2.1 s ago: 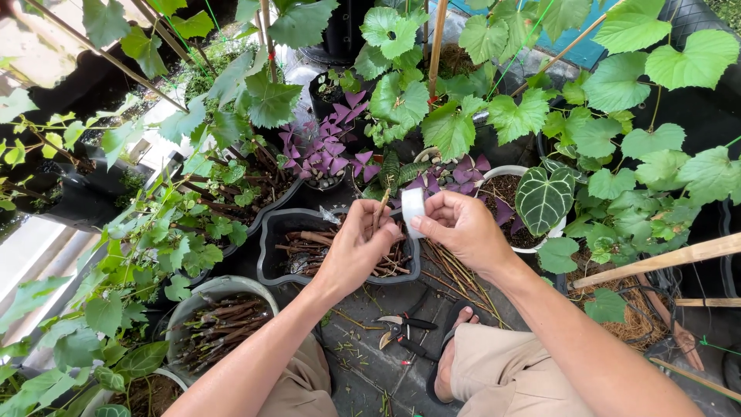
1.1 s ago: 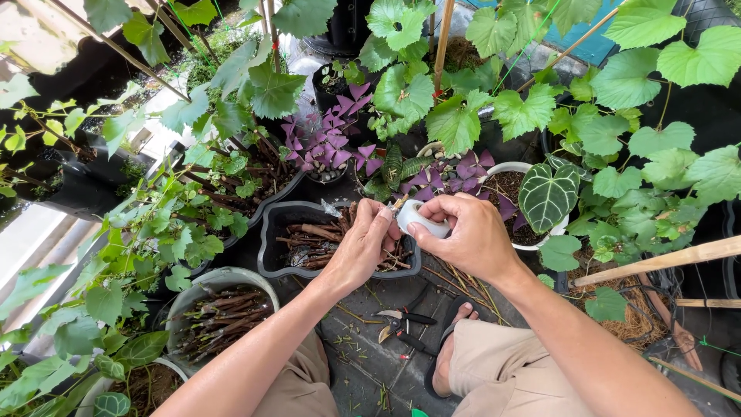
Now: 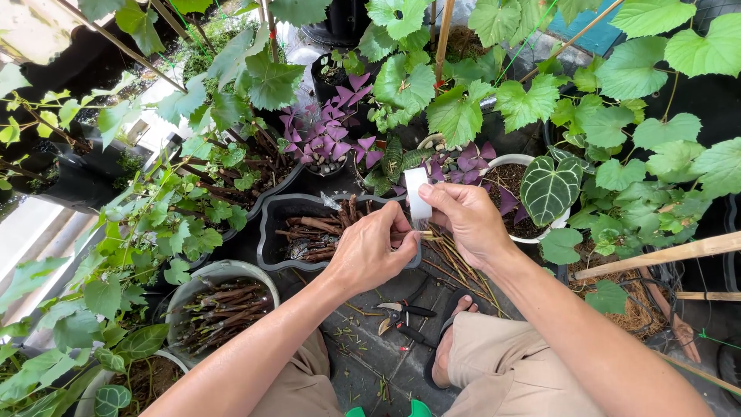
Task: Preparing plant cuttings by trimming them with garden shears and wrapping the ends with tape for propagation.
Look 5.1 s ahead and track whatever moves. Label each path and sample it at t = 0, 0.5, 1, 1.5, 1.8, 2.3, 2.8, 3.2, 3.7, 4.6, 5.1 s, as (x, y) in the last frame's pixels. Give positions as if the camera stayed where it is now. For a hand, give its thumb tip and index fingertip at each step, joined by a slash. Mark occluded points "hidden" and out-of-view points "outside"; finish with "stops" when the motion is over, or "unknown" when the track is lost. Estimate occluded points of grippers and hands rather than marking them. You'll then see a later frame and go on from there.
roll of white grafting tape: (418, 195) (395, 196) (409, 208) (420, 193) (407, 201) (404, 219) (414, 207) (420, 204) (418, 221) (431, 223) (434, 225)
grafted cutting with pale tip: (417, 234) (391, 210) (367, 188) (390, 214) (383, 204) (372, 187) (401, 226) (425, 259) (407, 239) (374, 203) (374, 200)
left hand: (412, 237)/(402, 238) (395, 220)/(389, 224) (359, 190)/(364, 195) (385, 215)/(385, 189) (383, 213)/(390, 195) (363, 190)/(374, 193) (402, 224)/(399, 232) (417, 261)/(415, 261) (384, 217)/(382, 216) (370, 197)/(385, 201) (377, 203)/(374, 198)
right hand: (421, 185)/(413, 194) (402, 223)/(396, 210) (427, 236)/(409, 220) (433, 217)/(422, 202) (416, 224)/(408, 211) (410, 244)/(413, 240) (429, 235)/(422, 228) (433, 213)/(416, 213) (440, 257)/(420, 239) (421, 237)/(444, 240) (419, 238)/(452, 246)

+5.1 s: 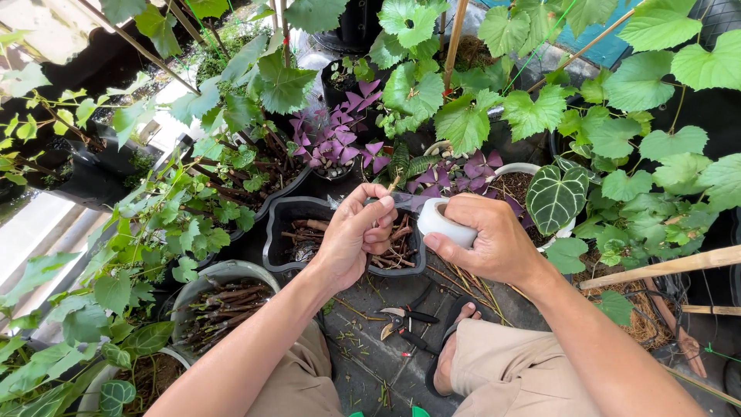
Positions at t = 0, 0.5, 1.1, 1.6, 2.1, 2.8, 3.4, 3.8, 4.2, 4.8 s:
roll of white grafting tape: (445, 222) (447, 221) (446, 219) (452, 214) (462, 209) (465, 209) (459, 211) (456, 213) stops
grafted cutting with pale tip: (386, 197) (389, 199) (394, 200) (383, 203) (376, 207) (386, 221) (382, 220) (396, 203) (397, 204) (408, 213)
left hand: (388, 199)/(385, 195) (387, 199)/(393, 201) (395, 201)/(398, 200) (385, 194)/(387, 195) (376, 187)/(379, 192) (383, 193)/(390, 196) (394, 204)/(395, 199) (402, 209)/(398, 202) (394, 202)/(401, 202) (408, 217)/(411, 215)
right hand: (430, 235)/(462, 244) (430, 231)/(465, 240) (434, 230)/(464, 235) (439, 224)/(472, 231) (450, 215)/(480, 228) (454, 213)/(483, 223) (447, 215)/(476, 224) (446, 219)/(474, 227) (442, 221)/(468, 228) (440, 220)/(469, 229)

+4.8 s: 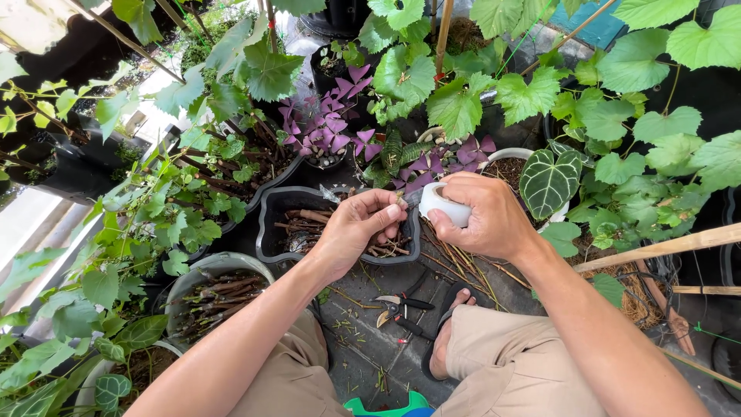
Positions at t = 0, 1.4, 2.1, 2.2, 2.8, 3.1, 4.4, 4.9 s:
roll of white grafting tape: (442, 205) (426, 208) (420, 212) (419, 213) (417, 215) (413, 218) (419, 214) (426, 204)
grafted cutting with pale tip: (399, 204) (379, 210) (373, 207) (372, 207) (377, 200) (377, 200) (387, 194) (388, 189)
left hand: (399, 208)/(403, 206) (370, 176)/(385, 181) (378, 177)/(389, 184) (380, 178)/(383, 186) (374, 177)/(386, 185) (368, 174)/(381, 191) (389, 186)/(397, 187) (399, 193)/(388, 194)
right hand: (431, 211)/(460, 220) (419, 206)/(444, 228) (410, 212)/(438, 232) (414, 210)/(438, 232) (413, 211)/(435, 231) (410, 217)/(434, 236) (414, 217)/(438, 230) (418, 203)/(440, 220)

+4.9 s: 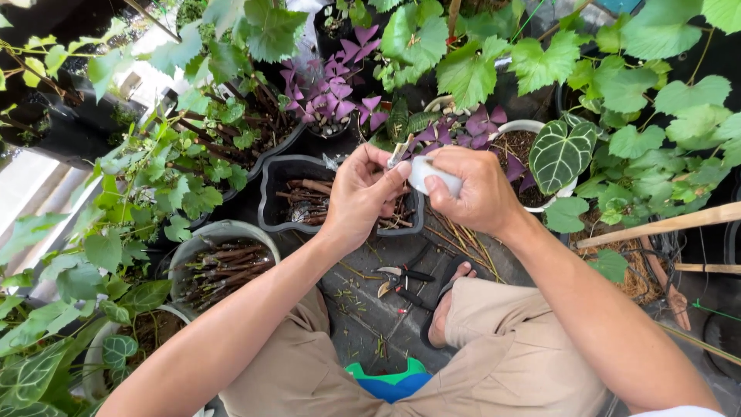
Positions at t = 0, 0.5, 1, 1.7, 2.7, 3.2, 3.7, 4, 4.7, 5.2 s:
roll of white grafting tape: (433, 177) (453, 158) (462, 156) (483, 167) (444, 157) (442, 167) (383, 259) (391, 249) stops
grafted cutting with pale tip: (394, 162) (342, 150) (203, 172) (228, 261) hidden hidden hidden hidden hidden hidden
left hand: (405, 166)/(393, 168) (353, 154)/(360, 147) (172, 136)/(190, 125) (235, 263)/(223, 254) (146, 273)/(180, 254) (209, 317)/(216, 298) (365, 202)/(375, 193) (334, 165)/(340, 160) (253, 138)/(285, 125) (265, 170)/(277, 160)
right hand: (425, 176)/(447, 195) (444, 157)/(471, 168) (447, 156)/(466, 159) (468, 165)/(492, 175) (430, 169)/(457, 167) (429, 179)/(454, 180) (376, 266)/(393, 266) (385, 258)/(395, 262) (344, 254)/(350, 260) (365, 201)/(370, 207)

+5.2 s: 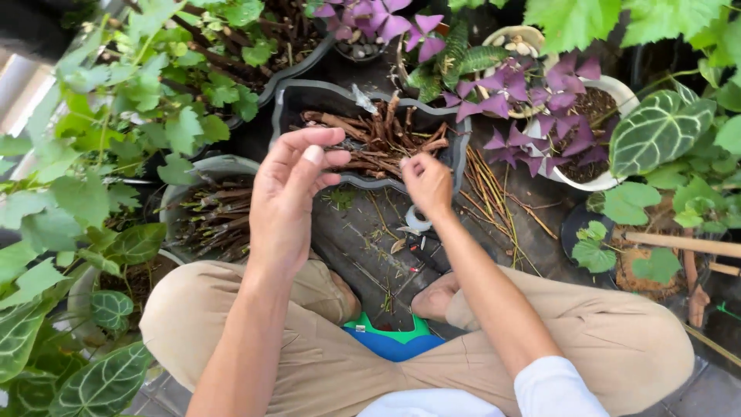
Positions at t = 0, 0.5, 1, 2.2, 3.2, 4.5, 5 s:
thick brown cutting: hidden (396, 121) (448, 120) (375, 194) (384, 195) (399, 241) (402, 197)
black and red pruning shears: (419, 250) (419, 250) (419, 250) (419, 250) hidden (425, 220) (498, 191)
left hand: (316, 151)/(329, 131) (330, 145)/(338, 124) (368, 151)/(376, 136) (369, 152)/(379, 138) (377, 162)/(392, 143) (395, 196)/(397, 182) (408, 194)/(402, 164)
right hand: (405, 164)/(409, 170) (392, 128)/(401, 114) (495, 117)/(503, 118) (422, 265)/(433, 259) (415, 243)/(429, 231) (416, 248)/(413, 215) (500, 209)/(487, 156)

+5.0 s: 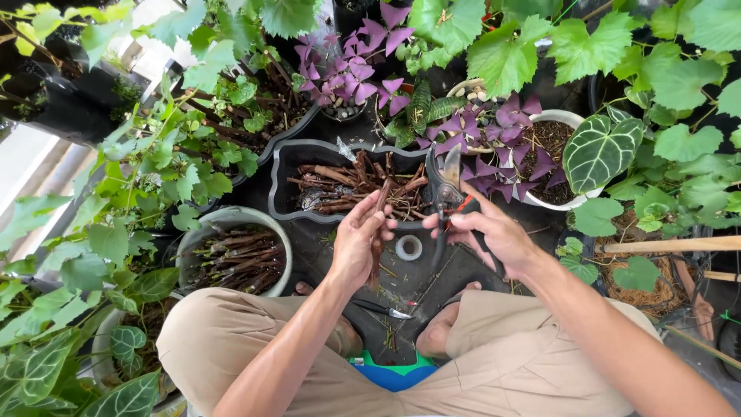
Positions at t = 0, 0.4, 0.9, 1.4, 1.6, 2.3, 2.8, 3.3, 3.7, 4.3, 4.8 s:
thick brown cutting: (379, 220) (384, 201) (385, 205) (384, 207) (385, 208) (386, 212) (385, 214) (383, 213) (382, 215) (373, 237) (374, 238)
black and red pruning shears: (450, 203) (419, 211) (419, 213) (418, 214) (418, 215) (418, 222) (418, 226) (415, 227) (414, 228) (415, 226) (419, 215)
left hand: (383, 216)/(377, 192) (381, 211)/(383, 193) (382, 217)/(385, 198) (382, 216)/(380, 201) (379, 218)/(386, 209) (378, 218)/(391, 219) (379, 220)/(392, 220) (380, 214)/(381, 236) (380, 214)/(381, 237) (381, 209)/(381, 231) (378, 209)/(391, 226)
right hand: (454, 217)/(441, 176) (424, 238)/(417, 201) (426, 238)/(415, 203) (423, 240)/(424, 207) (422, 246)/(429, 239) (416, 249)/(425, 246) (412, 247)/(424, 248) (414, 244)/(423, 247) (415, 246)/(423, 251) (412, 240)/(420, 244) (415, 232)/(424, 239)

